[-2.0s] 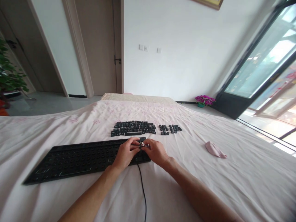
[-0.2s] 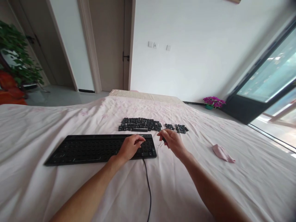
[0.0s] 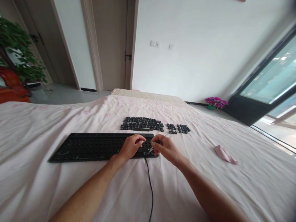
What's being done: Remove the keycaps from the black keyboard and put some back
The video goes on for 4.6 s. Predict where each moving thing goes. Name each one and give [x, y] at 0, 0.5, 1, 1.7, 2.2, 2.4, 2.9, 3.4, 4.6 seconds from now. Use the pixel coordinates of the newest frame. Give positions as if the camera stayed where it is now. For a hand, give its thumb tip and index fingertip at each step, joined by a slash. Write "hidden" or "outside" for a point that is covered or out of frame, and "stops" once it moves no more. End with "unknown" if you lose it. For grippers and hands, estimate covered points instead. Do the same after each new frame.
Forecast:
wire keycap puller: [157, 144] [146, 147] [148, 149] [151, 154] [151, 144] [150, 142] [152, 145] [150, 143] [153, 138]
left hand: [141, 141]/[146, 141] [141, 142]/[146, 143] [141, 143]/[146, 142] [140, 143]/[145, 144] [141, 147]/[145, 147] [145, 157]/[147, 150] [147, 154]/[144, 151] [149, 151]/[148, 153] [143, 140]/[143, 136]
right hand: [152, 143]/[152, 143] [144, 149]/[144, 150] [144, 151]/[144, 153] [148, 152]/[146, 156] [145, 144]/[146, 147] [146, 141]/[147, 148] [147, 144]/[147, 149] [145, 141]/[149, 150] [151, 143]/[150, 144]

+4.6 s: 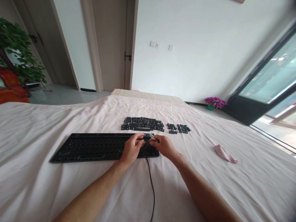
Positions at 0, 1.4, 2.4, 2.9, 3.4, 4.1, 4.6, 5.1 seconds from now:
wire keycap puller: [154, 138] [187, 133] [155, 149] [157, 149] [156, 146] [153, 144] [156, 142] [166, 139]
wide black keycap: [146, 137] hidden [184, 135] stops
black keycap: hidden hidden hidden hidden hidden hidden [150, 142] [159, 140]
left hand: [144, 140]/[144, 135] [146, 144]/[149, 144] [146, 145]/[149, 145] [154, 153]/[152, 153] [155, 149]/[154, 151] [152, 148]/[153, 141] [151, 147]/[149, 136] [151, 148]/[151, 138]
right hand: [152, 142]/[151, 144] [187, 127]/[182, 132] [152, 153]/[150, 153] [152, 148]/[152, 152] [155, 144]/[155, 151] [157, 145]/[150, 145] [153, 143]/[154, 145] [162, 141]/[162, 139]

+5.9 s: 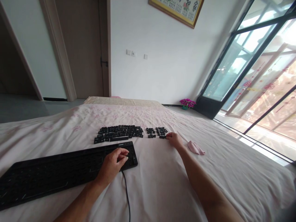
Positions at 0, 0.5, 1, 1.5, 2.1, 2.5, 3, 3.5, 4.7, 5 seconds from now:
black keyboard: [70, 171] [65, 172] [64, 172] [64, 173] [64, 172] [67, 169] [69, 168] [70, 167] [71, 168] [71, 170]
wire keycap puller: [149, 141] [154, 139] [137, 154] [135, 155] [134, 155] [133, 154] [133, 153] [135, 149] [143, 142] [142, 148]
left hand: [127, 157]/[128, 153] [126, 157]/[128, 153] [126, 158]/[128, 154] [126, 157]/[129, 154] [134, 161]/[132, 159] [135, 156]/[132, 159] [135, 155]/[133, 156] [135, 158]/[132, 159] [133, 155]/[135, 149] [130, 147]/[130, 141]
right hand: [168, 138]/[167, 136] [155, 132]/[150, 137] [137, 148]/[133, 153] [132, 154]/[130, 161] [132, 153]/[131, 161] [130, 154]/[130, 161] [130, 151]/[131, 159] [132, 149]/[132, 158] [140, 140]/[135, 143] [135, 148]/[135, 150]

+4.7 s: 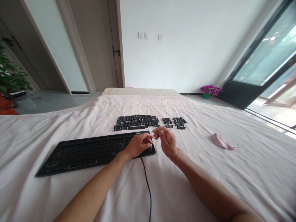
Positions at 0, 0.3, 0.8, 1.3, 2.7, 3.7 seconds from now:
black keyboard: [98, 152] [98, 154] [98, 154] [98, 154] [108, 151] [132, 141]
wire keycap puller: [162, 133] [160, 139] [170, 135] hidden hidden hidden
long black keycap: [152, 136] [149, 135] [162, 135] [190, 127] [187, 127] [187, 127]
left hand: [151, 144]/[153, 139] [148, 137]/[148, 131] [149, 137]/[149, 132] [151, 140]/[152, 138] [66, 144]/[68, 136] [89, 138]/[90, 134]
right hand: [159, 130]/[153, 133] [153, 138]/[153, 139] [166, 135]/[164, 133] [193, 128]/[192, 127] [175, 143]/[174, 140] [167, 135]/[167, 132]

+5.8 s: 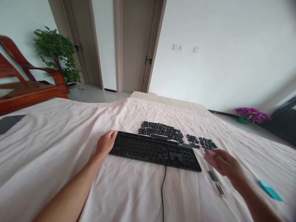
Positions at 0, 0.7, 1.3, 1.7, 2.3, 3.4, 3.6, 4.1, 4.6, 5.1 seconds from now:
pink cleaning cloth: hidden [140, 141] [137, 142] [138, 146] [122, 143] [128, 151] [150, 154] [137, 148] [136, 145] [132, 141]
left hand: [116, 133]/[117, 133] [117, 133]/[118, 133] [117, 134]/[118, 133] [117, 134]/[118, 133] [116, 134]/[118, 133] [116, 134]/[118, 132] [116, 134]/[118, 132] [128, 135]/[134, 135] [132, 142]/[135, 137] [129, 139]/[129, 131]

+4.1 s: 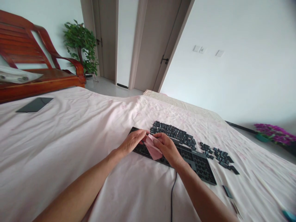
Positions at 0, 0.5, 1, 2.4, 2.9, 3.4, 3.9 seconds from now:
black keyboard: [167, 154] [167, 154] [167, 154] [168, 155] [163, 152] [164, 152] [161, 151]
pink cleaning cloth: [153, 147] [153, 143] [149, 138] [132, 131] [161, 143] [157, 145] [174, 155]
left hand: [145, 132]/[150, 133] [149, 140]/[151, 136] [146, 137]/[146, 129] [130, 131]/[132, 129] stops
right hand: [154, 139]/[153, 138] [158, 141]/[153, 141] [148, 138]/[149, 137] [133, 131]/[132, 132] [165, 143]/[161, 145] [160, 144]/[156, 146] [178, 155]/[173, 157]

